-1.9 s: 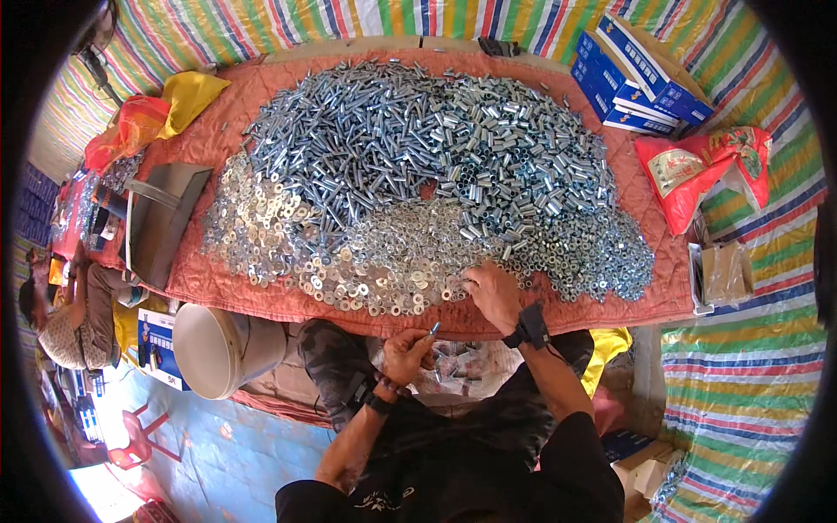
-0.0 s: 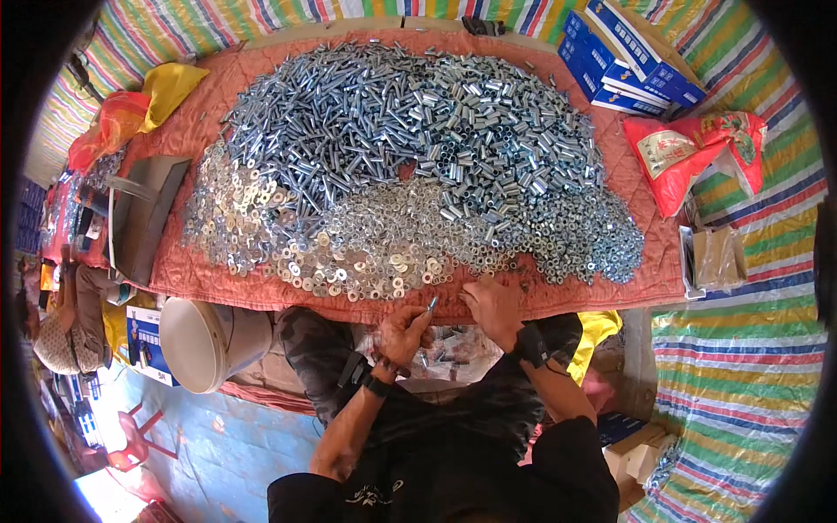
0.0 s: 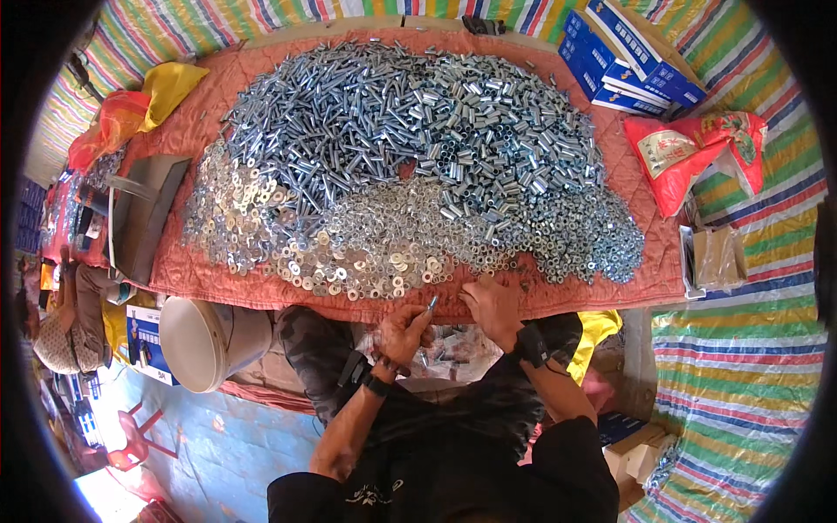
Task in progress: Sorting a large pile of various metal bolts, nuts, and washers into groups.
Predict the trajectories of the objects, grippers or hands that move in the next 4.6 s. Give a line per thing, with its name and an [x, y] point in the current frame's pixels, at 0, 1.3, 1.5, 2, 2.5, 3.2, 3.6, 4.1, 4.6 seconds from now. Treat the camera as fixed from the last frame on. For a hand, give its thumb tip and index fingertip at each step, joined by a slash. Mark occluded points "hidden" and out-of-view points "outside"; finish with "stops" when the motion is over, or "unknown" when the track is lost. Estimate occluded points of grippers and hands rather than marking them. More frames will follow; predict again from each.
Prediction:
steel sleeve anchor bolt: [432, 306] [435, 304] [437, 303] [438, 302] [440, 314] [446, 316] stops
flat metal washer: hidden [460, 294] [459, 296] [454, 297] [446, 309] stops
small hex nut: hidden hidden hidden hidden hidden hidden hidden [519, 259] [461, 309]
left hand: [427, 314]/[429, 313] [431, 311]/[432, 311] [432, 311]/[432, 310] [433, 310]/[433, 310] [439, 319]/[439, 313] [445, 323]/[445, 312] [446, 325]/[445, 314] [446, 322]/[444, 310] [449, 323]/[451, 316]
right hand: [464, 297]/[469, 290] [468, 288]/[466, 285] [464, 292]/[464, 288] [458, 301]/[461, 288] [454, 299]/[451, 299] [541, 269]/[546, 263] [520, 264]/[528, 264] [520, 257]/[526, 263] [469, 315]/[470, 308]

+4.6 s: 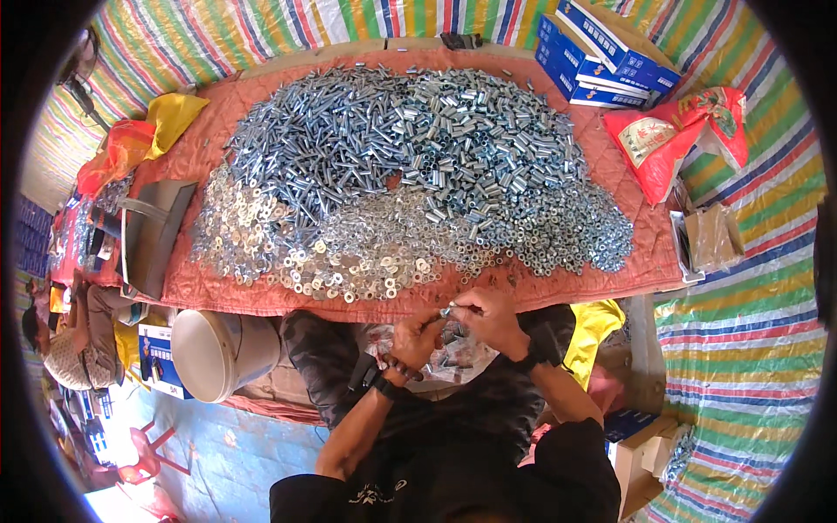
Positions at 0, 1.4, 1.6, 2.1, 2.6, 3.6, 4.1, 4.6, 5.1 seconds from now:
steel sleeve anchor bolt: [441, 315] [428, 329] hidden hidden hidden hidden hidden hidden hidden
steel bolt: hidden hidden hidden hidden [368, 187] [423, 294] [422, 307] [432, 326] [431, 319]
steel tube sleeve: hidden hidden hidden [440, 220] [451, 231] [445, 301] [434, 310] [436, 328] hidden
left hand: [442, 322]/[444, 315] [435, 339]/[434, 329] [423, 332]/[421, 324] [362, 199]/[364, 197] [365, 193]/[364, 187] [410, 288]/[406, 276] [410, 303]/[416, 303] [423, 322]/[429, 321] [429, 326]/[435, 331]
right hand: [459, 312]/[460, 305] [473, 310]/[462, 304] [473, 275]/[473, 274] [439, 226]/[445, 223] [452, 242]/[449, 239] [440, 313]/[442, 285] [431, 313]/[430, 297] [431, 332]/[429, 315] [444, 322]/[445, 303]

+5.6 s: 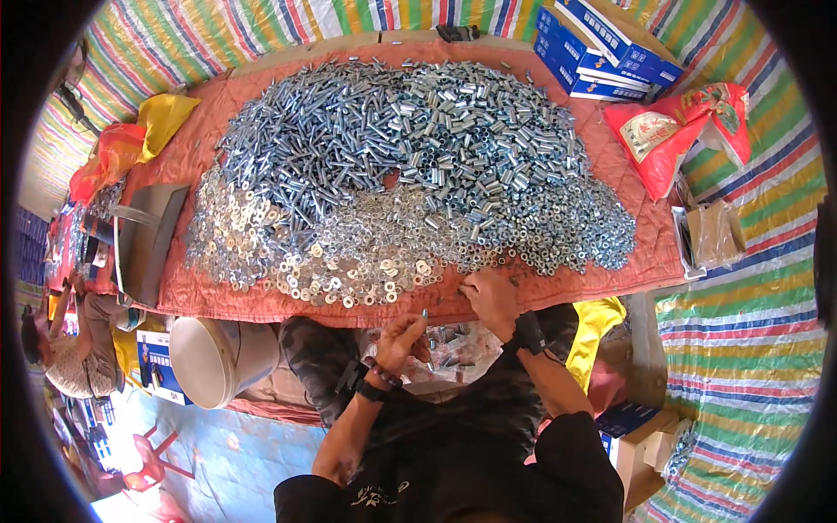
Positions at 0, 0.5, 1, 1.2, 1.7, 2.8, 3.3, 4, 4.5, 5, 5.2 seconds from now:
steel bolt: [424, 316] [421, 319] [422, 317] [423, 311] [425, 316] [430, 311] [430, 309] [433, 332] [433, 321] stops
flat metal washer: hidden hidden hidden [455, 288] [432, 307] [431, 310] [432, 309] [434, 331] [435, 320] stops
small hex nut: hidden hidden hidden hidden hidden hidden [466, 288] [437, 331] [437, 317] [425, 313] [430, 316]
left hand: [421, 322]/[425, 323] [420, 324]/[426, 326] [423, 322]/[426, 323] [425, 317]/[425, 316] [423, 321]/[424, 312] [428, 318]/[431, 314] [428, 319]/[431, 315] [430, 340]/[433, 338] [428, 335]/[427, 326] [421, 328]/[422, 325] [423, 329]/[424, 325]
right hand: [464, 288]/[468, 284] [456, 280]/[452, 278] [460, 280]/[462, 276] [455, 286]/[457, 289] [439, 301]/[439, 309] [513, 257]/[518, 256] [471, 291]/[473, 288] [443, 336]/[442, 327] [462, 317]/[453, 309] [475, 318]/[449, 302] [465, 325]/[447, 301]

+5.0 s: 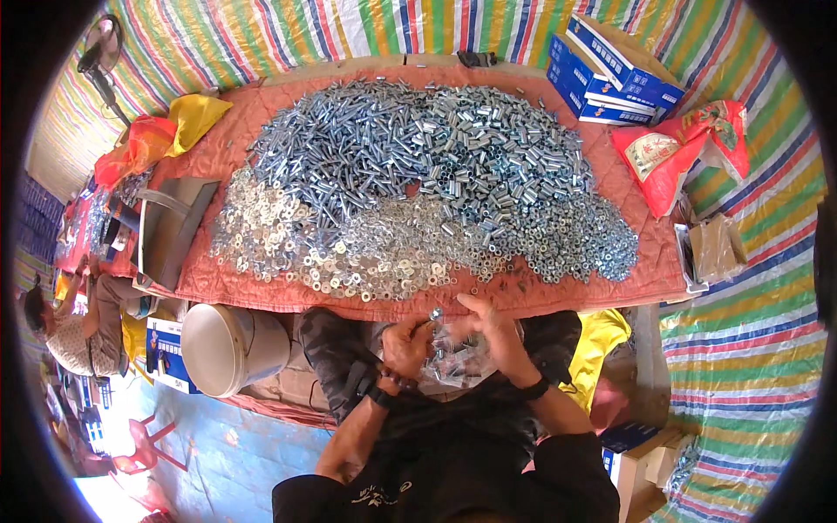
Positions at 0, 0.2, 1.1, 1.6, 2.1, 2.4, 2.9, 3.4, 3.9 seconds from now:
steel bolt: hidden hidden hidden [350, 226] [417, 279] [411, 280] [432, 303] [435, 320] [418, 333]
steel tube sleeve: hidden hidden hidden [460, 233] [436, 267] [435, 281] [450, 280] [441, 313] [420, 335]
left hand: [432, 326]/[433, 324] [434, 327]/[435, 324] [356, 218]/[344, 226] [353, 232]/[347, 234] [415, 283]/[412, 280] [398, 276]/[397, 274] [427, 311]/[428, 303] [432, 328]/[434, 319] [411, 334]/[415, 324]
right hand: [483, 313]/[459, 300] [474, 319]/[458, 299] [471, 242]/[471, 237] [450, 238]/[456, 231] [443, 268]/[438, 265] [443, 286]/[437, 275] [455, 288]/[449, 270] [443, 323]/[445, 300] [429, 338]/[426, 317]

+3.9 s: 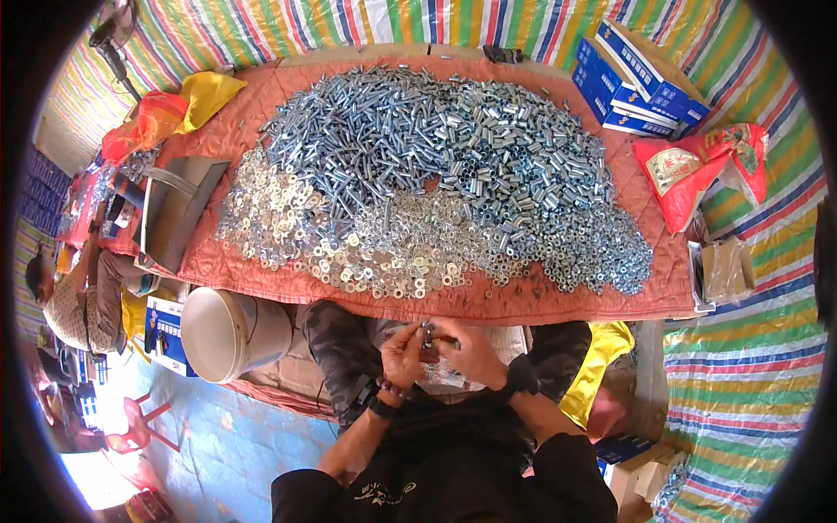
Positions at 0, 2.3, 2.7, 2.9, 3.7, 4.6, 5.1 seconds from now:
steel bolt: [428, 332] [413, 315] [422, 321] [423, 322] [436, 325] [457, 331] [452, 330]
flat metal washer: hidden [423, 298] [426, 310] [427, 314] [440, 322] [461, 328] [454, 329]
left hand: [420, 333]/[424, 322] [413, 319]/[413, 314] [424, 323]/[422, 313] [426, 325]/[424, 315] [438, 330]/[438, 321] [454, 338]/[456, 329] [452, 337]/[453, 333]
right hand: [439, 339]/[437, 317] [429, 298]/[428, 291] [433, 309]/[435, 312] [434, 314]/[437, 318] [445, 321]/[446, 317] [477, 323]/[476, 319] [522, 266]/[526, 263]

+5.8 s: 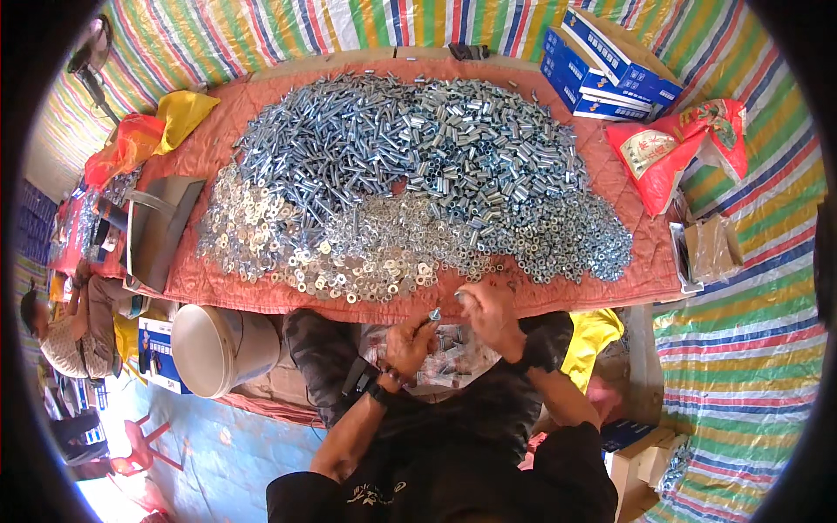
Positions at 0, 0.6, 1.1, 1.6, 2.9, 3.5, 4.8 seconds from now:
small hex nut: [459, 297] [435, 318] [427, 315] [427, 312] hidden hidden hidden
steel bolt: hidden hidden hidden hidden [373, 237] [435, 300] [406, 330]
steel tube sleeve: hidden hidden hidden hidden [470, 244] [445, 289] hidden
left hand: [431, 325]/[434, 322] [431, 332]/[434, 327] [424, 328]/[424, 322] [421, 326]/[422, 322] [377, 242]/[374, 235] [428, 305]/[432, 290] [408, 336]/[413, 326]
right hand: [465, 295]/[464, 291] [440, 323]/[441, 313] [459, 332]/[451, 308] [456, 329]/[443, 309] [471, 253]/[468, 249] [448, 296]/[451, 272] [445, 287]/[449, 284]

